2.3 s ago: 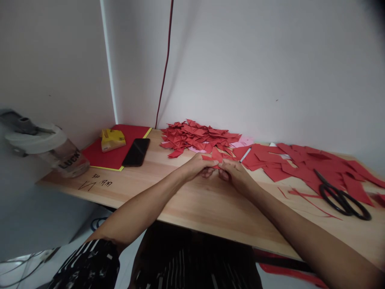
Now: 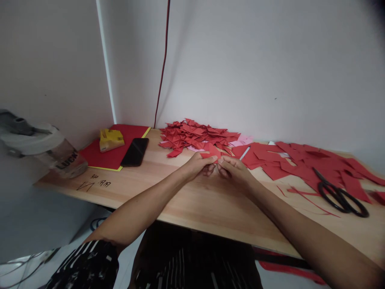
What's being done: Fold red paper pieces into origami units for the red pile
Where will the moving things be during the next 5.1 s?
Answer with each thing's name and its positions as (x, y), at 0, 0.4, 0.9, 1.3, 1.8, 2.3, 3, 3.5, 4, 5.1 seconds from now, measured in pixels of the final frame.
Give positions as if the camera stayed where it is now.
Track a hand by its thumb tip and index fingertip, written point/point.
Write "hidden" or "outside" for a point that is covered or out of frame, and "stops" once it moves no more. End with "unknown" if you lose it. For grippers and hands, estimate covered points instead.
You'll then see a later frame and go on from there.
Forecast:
left hand: (219, 157)/(212, 165) (219, 158)/(211, 167) (219, 158)/(211, 167) (216, 160)/(208, 165) (216, 160)/(209, 166) (216, 156)/(207, 164) (220, 158)/(211, 166) (221, 155)/(209, 163) (221, 155)/(212, 165) (208, 150)/(205, 153)

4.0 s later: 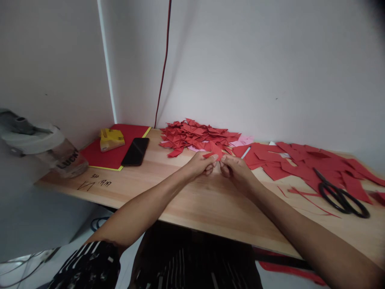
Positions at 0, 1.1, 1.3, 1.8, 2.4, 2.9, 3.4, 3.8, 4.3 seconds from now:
small folded red paper piece: (214, 153) (215, 152) (215, 150) (216, 153) (213, 149) (222, 158) stops
left hand: (222, 155)/(213, 165) (208, 151)/(205, 153) (206, 147)/(201, 151) (224, 159)/(218, 165) (217, 155)/(217, 155) (225, 165)/(223, 168) (226, 166)/(220, 171) (219, 160)/(215, 169) (224, 164)/(217, 169)
right hand: (221, 157)/(226, 169) (223, 158)/(229, 168) (225, 160)/(232, 168) (219, 163)/(219, 165) (223, 156)/(226, 157) (217, 162)/(228, 175) (220, 161)/(226, 177) (220, 161)/(227, 176) (220, 160)/(226, 170)

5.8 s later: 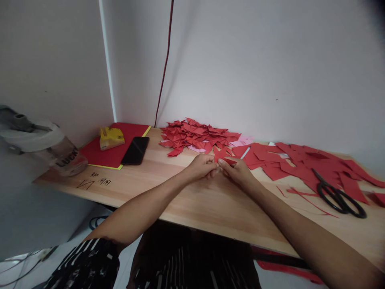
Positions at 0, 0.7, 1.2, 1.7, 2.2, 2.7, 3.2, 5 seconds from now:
small folded red paper piece: (223, 159) (223, 157) (216, 150) (215, 153) (218, 152) (218, 154) (219, 155) (223, 158)
left hand: (218, 167)/(216, 170) (216, 165)/(216, 168) (210, 154)/(208, 157) (211, 157)/(210, 160) (216, 159)/(213, 162) (216, 161)/(214, 163) (218, 164)/(215, 164) (215, 165)/(218, 164)
right hand: (219, 160)/(225, 171) (219, 159)/(227, 174) (224, 157)/(226, 148) (218, 163)/(216, 154) (221, 161)/(218, 161) (220, 160)/(220, 163) stops

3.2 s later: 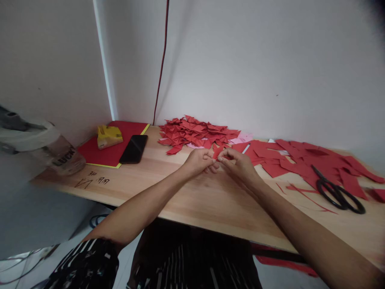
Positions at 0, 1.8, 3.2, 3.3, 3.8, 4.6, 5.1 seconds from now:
left hand: (217, 161)/(214, 162) (214, 162)/(217, 162) (217, 170)/(220, 172) (216, 170)/(218, 172) (215, 168)/(214, 170) (218, 155)/(214, 161) (221, 158)/(219, 164)
right hand: (220, 159)/(220, 160) (217, 162)/(218, 163) (217, 166)/(226, 172) (217, 165)/(226, 172) (217, 162)/(225, 171) (219, 154)/(221, 159) (220, 152)/(220, 159)

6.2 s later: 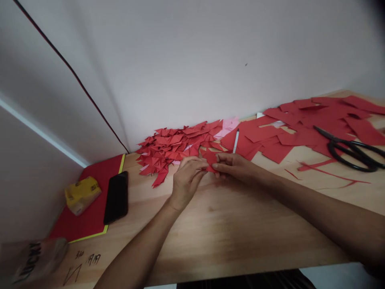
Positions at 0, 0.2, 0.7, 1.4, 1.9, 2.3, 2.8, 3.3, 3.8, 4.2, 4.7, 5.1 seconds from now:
small folded red paper piece: (209, 160) (209, 160) (206, 162) (206, 162) (207, 162) (210, 162) (208, 162) (207, 163) (205, 163) (203, 169) (201, 172) (201, 177)
left hand: (206, 170)/(209, 167) (209, 172)/(212, 171) (208, 171)/(209, 172) (210, 170)/(204, 170) (209, 169)/(205, 170) (210, 170)/(206, 171) (210, 170)/(206, 170) (209, 169)/(203, 166) (209, 169)/(202, 163) (212, 172)/(206, 180) (210, 173)/(207, 181) (212, 177)/(209, 186)
right hand: (211, 166)/(216, 171) (210, 167)/(215, 172) (210, 170)/(218, 172) (208, 172)/(219, 175) (211, 173)/(218, 178) (215, 175)/(218, 183) (211, 174)/(217, 178) (214, 175)/(216, 178) (209, 173)/(217, 176) (212, 176)/(216, 181) (211, 176)/(218, 184) (211, 178)/(219, 187)

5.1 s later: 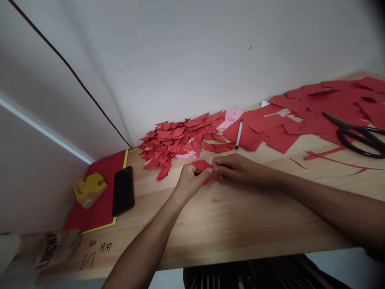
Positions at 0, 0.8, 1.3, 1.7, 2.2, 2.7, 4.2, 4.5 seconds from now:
left hand: (215, 168)/(212, 177) (214, 166)/(209, 174) (214, 168)/(206, 183) (212, 169)/(212, 176) (213, 169)/(213, 179) (212, 168)/(205, 179) (215, 170)/(214, 174) (216, 171)/(214, 176)
right hand: (214, 170)/(222, 178) (215, 166)/(223, 173) (214, 169)/(220, 176) (214, 168)/(220, 174) (216, 168)/(222, 177) (214, 167)/(220, 176) (219, 168)/(223, 171) (219, 167)/(220, 169)

